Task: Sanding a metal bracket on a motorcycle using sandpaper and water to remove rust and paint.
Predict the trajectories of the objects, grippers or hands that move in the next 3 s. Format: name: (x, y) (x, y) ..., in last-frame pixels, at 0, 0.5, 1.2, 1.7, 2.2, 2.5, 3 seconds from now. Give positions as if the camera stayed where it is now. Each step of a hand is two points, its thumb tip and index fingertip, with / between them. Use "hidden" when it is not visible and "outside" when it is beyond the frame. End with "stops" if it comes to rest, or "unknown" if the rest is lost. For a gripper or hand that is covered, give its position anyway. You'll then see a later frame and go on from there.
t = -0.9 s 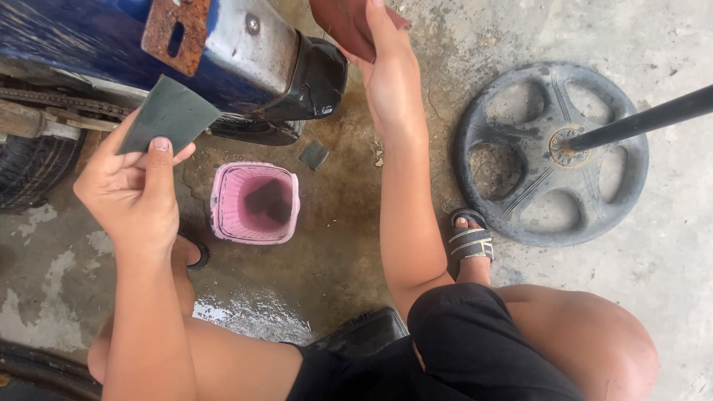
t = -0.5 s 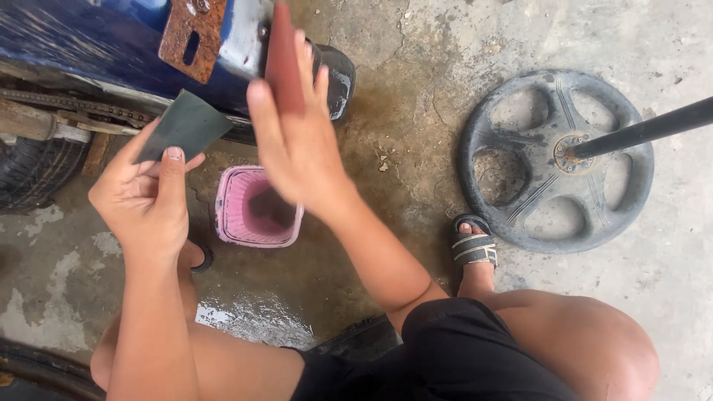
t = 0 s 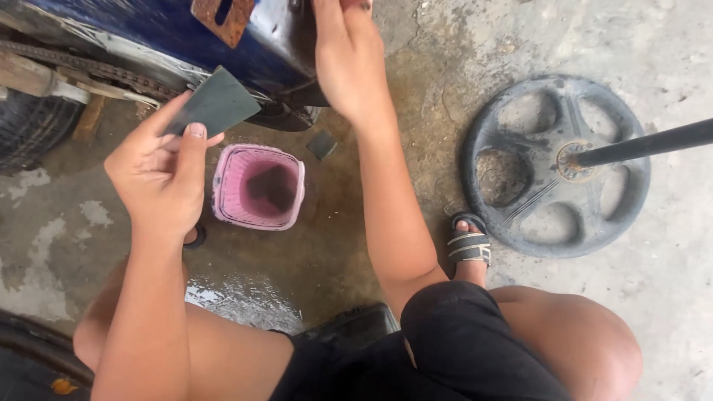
dark gray sandpaper piece: (216, 105) (224, 101) (231, 110) (235, 106) (240, 108) (249, 110) (253, 158)
reddish-brown sandpaper sheet: (353, 4) outside outside outside outside outside hidden
left hand: (199, 123)/(186, 91) (206, 123)/(198, 88) (209, 132)/(205, 100) (215, 128)/(208, 96) (221, 128)/(216, 97) (223, 130)/(219, 98) (242, 162)/(246, 160)
right hand: outside/(333, 9) outside outside outside outside outside outside

